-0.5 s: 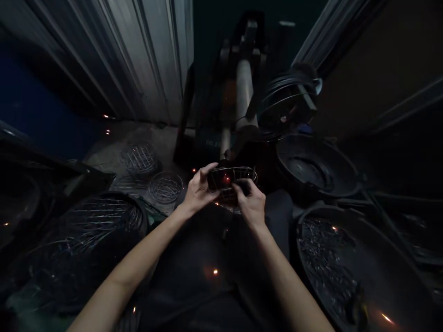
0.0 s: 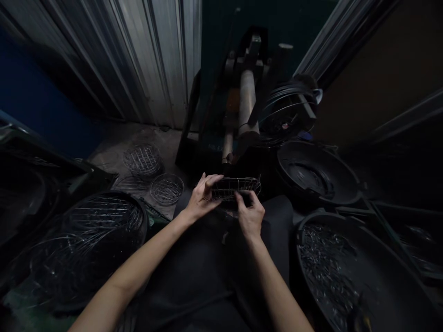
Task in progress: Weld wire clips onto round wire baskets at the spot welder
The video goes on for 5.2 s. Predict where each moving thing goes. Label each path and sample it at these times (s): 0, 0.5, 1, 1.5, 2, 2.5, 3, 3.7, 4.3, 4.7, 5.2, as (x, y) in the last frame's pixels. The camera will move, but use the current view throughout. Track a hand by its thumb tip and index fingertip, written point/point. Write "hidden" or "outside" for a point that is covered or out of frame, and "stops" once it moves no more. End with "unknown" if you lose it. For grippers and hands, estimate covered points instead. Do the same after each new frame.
round wire basket: (236, 189) (231, 178) (232, 175) (232, 172) (233, 181) (241, 218) (239, 217) (241, 221) (234, 194) (231, 179) (230, 173)
small wire clip: hidden hidden hidden hidden hidden hidden hidden (279, 254) (240, 192) (235, 177) (235, 170)
left hand: (221, 198)/(221, 178) (218, 188)/(217, 171) (219, 185)/(217, 167) (220, 182)/(216, 163) (219, 187)/(219, 165) (228, 228)/(230, 193) (226, 225)/(232, 199) (226, 227)/(232, 196) (220, 201)/(231, 182) (216, 188)/(225, 170) (218, 182)/(225, 165)
right hand: (237, 192)/(238, 195) (233, 183)/(234, 186) (233, 179)/(234, 181) (234, 176)/(234, 177) (273, 210)/(276, 205) (308, 280)/(308, 280) (328, 271)/(328, 277) (278, 252)/(276, 252) (241, 196)/(239, 198) (235, 183)/(234, 183) (234, 177)/(234, 177)

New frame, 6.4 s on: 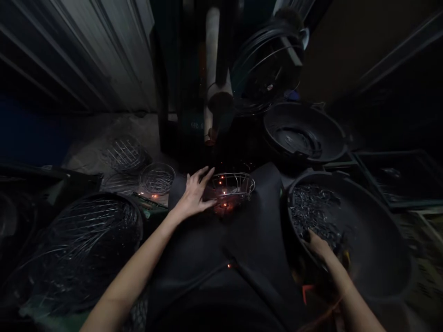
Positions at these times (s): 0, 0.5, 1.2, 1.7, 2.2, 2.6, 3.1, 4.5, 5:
round wire basket: (228, 186) (223, 183) (215, 171) (208, 165) (207, 156) (206, 151) (210, 149) (220, 207) (220, 203)
small wire clip: hidden hidden (223, 165) (214, 161) (212, 153) (213, 149) hidden hidden hidden
left hand: (216, 199)/(213, 170) (209, 194)/(201, 169) (211, 181)/(211, 160) (204, 174)/(206, 155) (202, 166)/(204, 147) (203, 160)/(205, 142) (203, 159)/(203, 140) (206, 208)/(213, 187) (214, 214)/(214, 186)
right hand: (301, 235)/(302, 233) (312, 218)/(315, 222) (222, 170)/(225, 175) (213, 166)/(216, 171) (213, 158)/(214, 162) (212, 152)/(214, 155) (212, 151)/(213, 154) unknown

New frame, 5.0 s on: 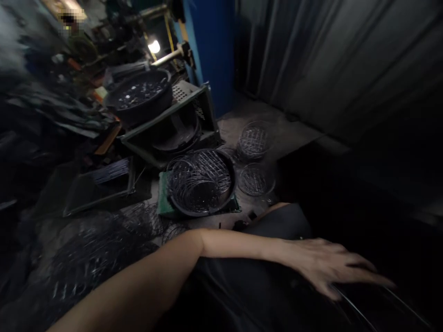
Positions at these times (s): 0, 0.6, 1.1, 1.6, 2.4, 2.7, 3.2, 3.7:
round wire basket: (377, 306) outside outside outside outside outside outside (390, 302)
left hand: (347, 300)/(385, 278) (353, 303)/(422, 302) (369, 299)/outside (406, 261)/outside (423, 248)/outside (422, 245)/outside (410, 255)/outside (347, 270)/(391, 254)

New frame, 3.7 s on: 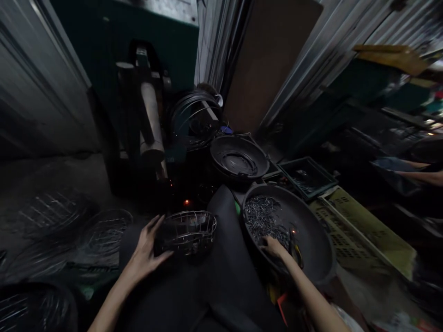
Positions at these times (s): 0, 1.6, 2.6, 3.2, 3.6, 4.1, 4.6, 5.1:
round wire basket: (186, 231) (187, 232) (179, 217) (168, 204) (167, 197) (164, 193) (166, 191) (190, 236)
small wire clip: hidden hidden (191, 215) (169, 200) (169, 192) (166, 188) hidden hidden
left hand: (170, 242)/(165, 215) (165, 243)/(170, 218) (165, 227)/(173, 204) (156, 217)/(159, 196) (155, 210)/(157, 190) (154, 204)/(155, 186) (151, 207)/(151, 185) (179, 254)/(176, 219)
right hand: (262, 247)/(261, 240) (277, 252)/(275, 247) (191, 219)/(197, 220) (169, 205)/(172, 204) (168, 200)/(172, 199) (167, 195)/(169, 194) (188, 201)/(192, 194) (265, 255)/(265, 256)

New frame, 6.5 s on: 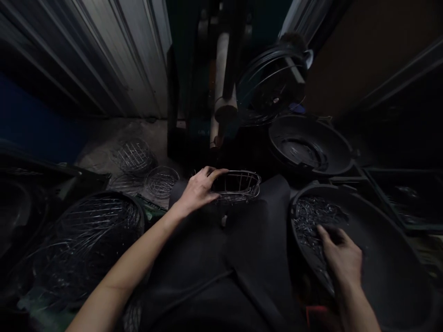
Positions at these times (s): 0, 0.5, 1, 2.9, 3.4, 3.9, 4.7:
round wire basket: (231, 185) (222, 180) (213, 171) hidden (237, 201) (225, 201) (223, 191)
small wire clip: hidden (233, 173) (223, 164) hidden hidden hidden hidden
left hand: (215, 192)/(226, 171) (212, 185)/(225, 168) (205, 177)/(217, 160) unknown
right hand: (314, 225)/(314, 225) (232, 176)/(235, 180) (223, 165)/(225, 169) (306, 205)/(306, 203) (319, 237)/(320, 236) unknown

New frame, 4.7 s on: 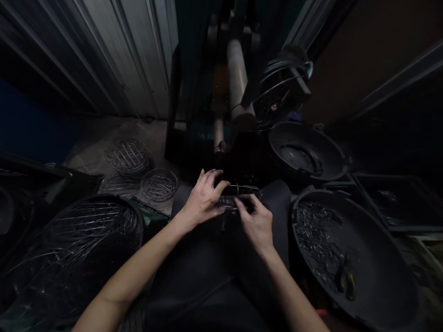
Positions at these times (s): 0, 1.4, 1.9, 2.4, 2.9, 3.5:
round wire basket: (233, 196) (225, 163) (225, 159) (212, 204) (195, 218) (184, 226)
small wire clip: (237, 192) (226, 162) hidden hidden hidden hidden
left hand: (224, 206)/(227, 185) (218, 173)/(217, 152) (217, 168)/(218, 151) (189, 220)/(199, 221) (162, 242)/(168, 235) (133, 264)/(132, 260)
right hand: (237, 199)/(236, 201) (225, 168)/(225, 168) (227, 169)/(227, 167) (325, 219)/(325, 214) (274, 206)/(268, 201) (210, 209)/(218, 211)

